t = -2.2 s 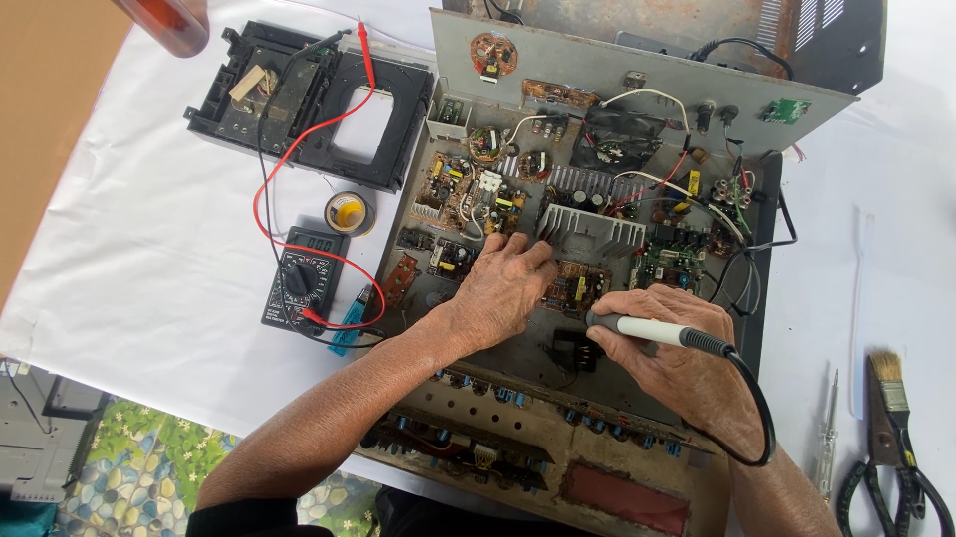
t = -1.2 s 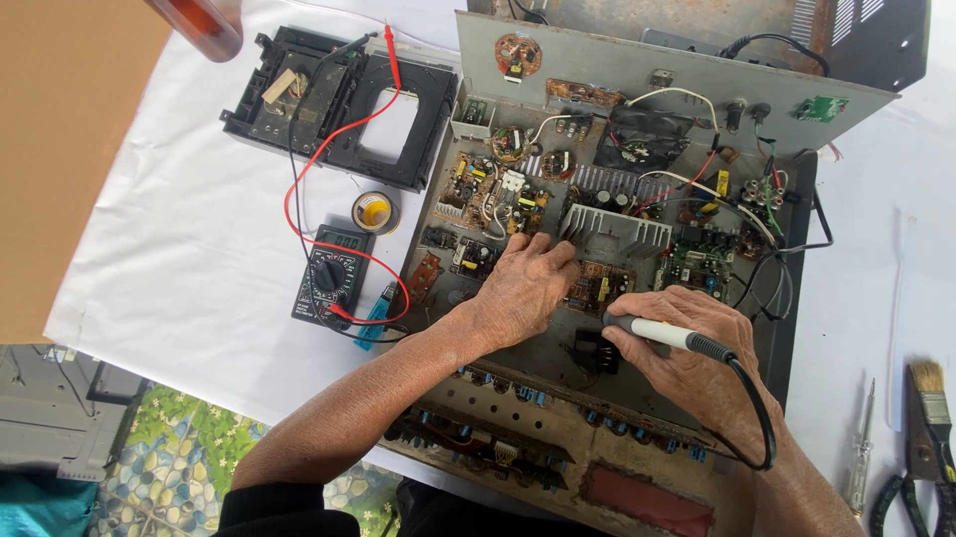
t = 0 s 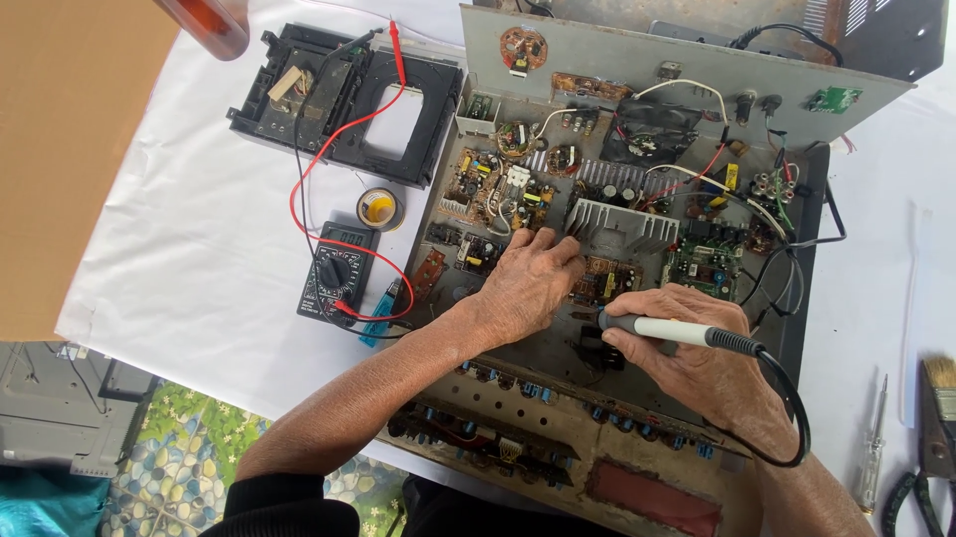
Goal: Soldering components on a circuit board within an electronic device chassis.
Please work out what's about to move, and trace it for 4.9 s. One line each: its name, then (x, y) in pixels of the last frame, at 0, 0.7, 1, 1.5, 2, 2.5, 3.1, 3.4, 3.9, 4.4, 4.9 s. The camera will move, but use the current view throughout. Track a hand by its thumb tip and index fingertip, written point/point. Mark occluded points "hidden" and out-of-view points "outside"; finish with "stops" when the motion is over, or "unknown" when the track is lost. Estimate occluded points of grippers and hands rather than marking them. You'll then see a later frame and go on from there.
white and grey soldering iron: (666, 330) (691, 308) (671, 320) (671, 324) (667, 325) (668, 326) (670, 325) (667, 326) (695, 327) (695, 328) (678, 331)
left hand: (554, 293)/(568, 270) (544, 302)/(560, 287) (547, 299)/(573, 276) (569, 286)/(586, 273) (564, 284)/(581, 274) (572, 296)/(585, 261) (567, 297)/(584, 262) (571, 294)/(587, 262) (571, 293)/(587, 263) (571, 294)/(588, 262) (573, 295)/(577, 265)
right hand: (608, 326)/(608, 302) (630, 316)/(632, 290) (621, 313)/(621, 294) (620, 316)/(620, 292) (619, 330)/(616, 298) (617, 330)/(616, 300) (623, 325)/(620, 299) (624, 329)/(619, 302) (640, 326)/(638, 299) (649, 329)/(645, 301) (638, 324)/(634, 301)

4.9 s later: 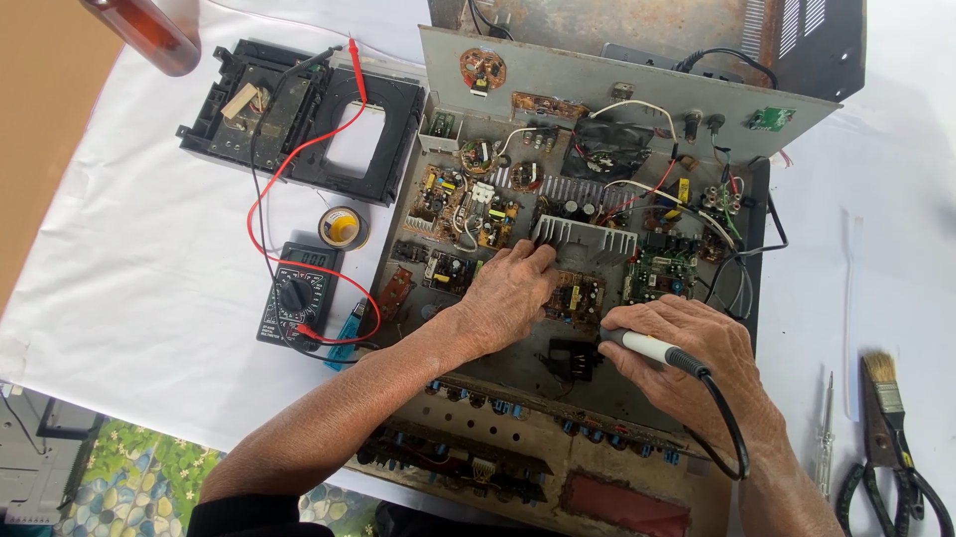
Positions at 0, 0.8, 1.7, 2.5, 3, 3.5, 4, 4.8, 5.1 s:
white and grey soldering iron: (642, 345) (685, 364) (680, 377) (692, 379) (689, 381) (689, 378) (691, 375) (688, 385) (696, 391)
left hand: (542, 310)/(545, 281) (536, 288)/(600, 265) (538, 296)/(586, 273) (539, 292)/(587, 273) (541, 289)/(587, 272) (540, 293)/(586, 273) (543, 291)/(585, 274) (531, 312)/(589, 273) (532, 306)/(591, 275)
right hand: (604, 339)/(600, 316) (626, 357)/(630, 330) (623, 362)/(630, 334) (646, 365)/(640, 339) (637, 368)/(639, 336) (638, 368)/(640, 335) (641, 366)/(642, 336) (644, 368)/(649, 333) (650, 374)/(654, 337)

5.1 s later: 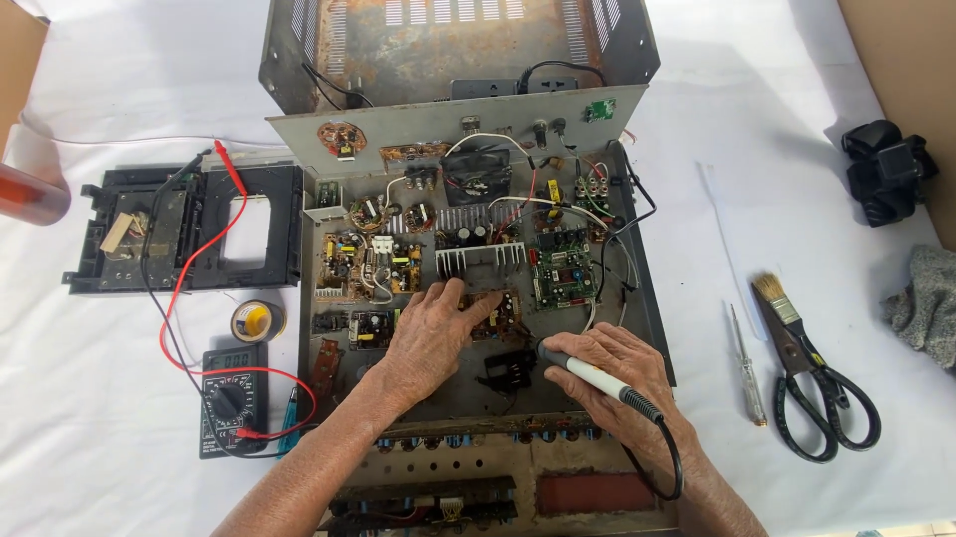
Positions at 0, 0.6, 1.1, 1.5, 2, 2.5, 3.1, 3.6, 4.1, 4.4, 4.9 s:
white and grey soldering iron: (592, 376) (594, 368) (597, 366) (597, 368) (599, 370) (598, 370) (619, 345) (647, 315) (645, 324) (651, 334) (634, 333)
right hand: (552, 373)/(545, 340) (547, 359)/(552, 342) (557, 365)/(552, 335) (555, 365)/(552, 336) (559, 367)/(553, 337) (558, 365)/(551, 335) (576, 342)/(577, 311) (598, 311)/(598, 300) (593, 316)/(596, 301) (595, 320)/(601, 302) (602, 315)/(598, 301)

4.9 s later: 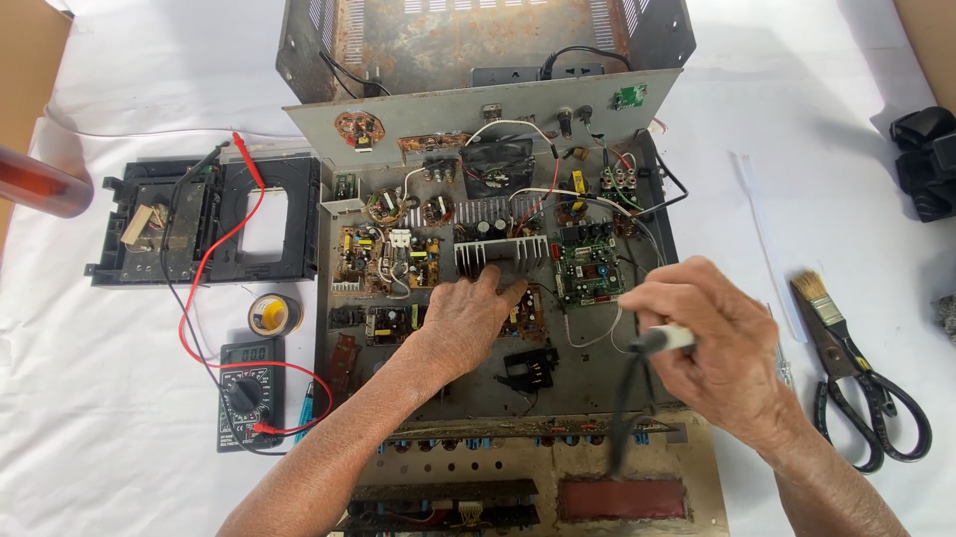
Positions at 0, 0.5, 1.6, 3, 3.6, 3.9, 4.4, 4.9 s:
white and grey soldering iron: (669, 336) (592, 333) (586, 339) (687, 332) (663, 338) (655, 361) (633, 383) (759, 395)
right hand: (634, 315)/(629, 300) (576, 339)/(555, 303) (575, 339)/(558, 320) (655, 327)/(632, 313) (622, 329)/(614, 309) (607, 350)/(604, 321) (596, 374)/(582, 340) (702, 391)/(696, 363)

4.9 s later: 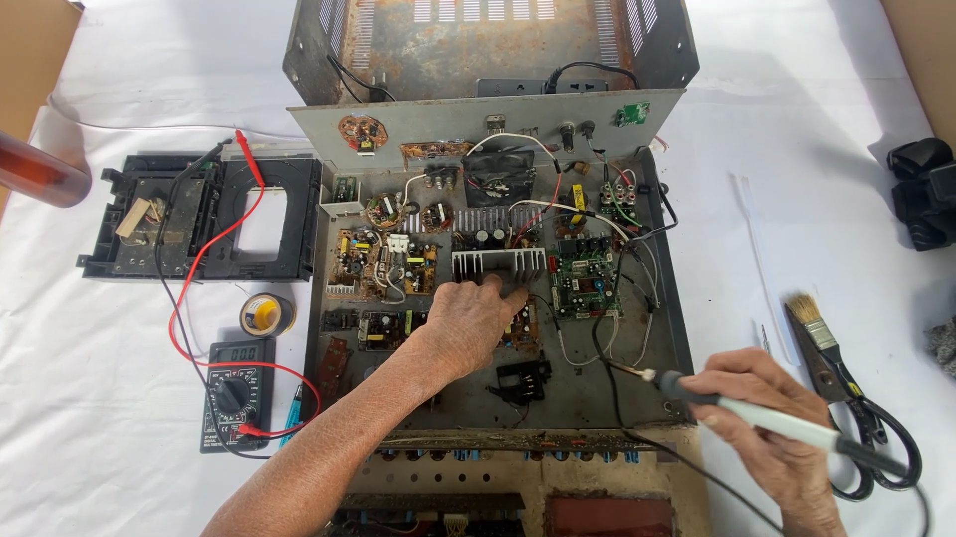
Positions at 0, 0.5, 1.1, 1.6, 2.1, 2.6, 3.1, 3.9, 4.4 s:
white and grey soldering iron: (754, 415) (902, 448) (850, 439) (684, 380) (666, 363) (680, 363) (672, 344) (692, 354) (752, 314)
left hand: (479, 336)/(522, 293) (480, 341)/(523, 291) (479, 336)/(513, 291) (476, 352)/(504, 294) (498, 382)/(540, 319) (548, 379)/(563, 311) (564, 294)/(583, 249) (553, 274)/(573, 233) (577, 278)/(569, 221)
right hand: (697, 408)/(692, 380) (893, 413)/(866, 421) (792, 397)/(834, 377) (669, 372)/(653, 335) (666, 350)/(645, 325) (664, 356)/(655, 322) (650, 329)/(644, 310) (657, 331)/(654, 317) (726, 277)/(725, 264)

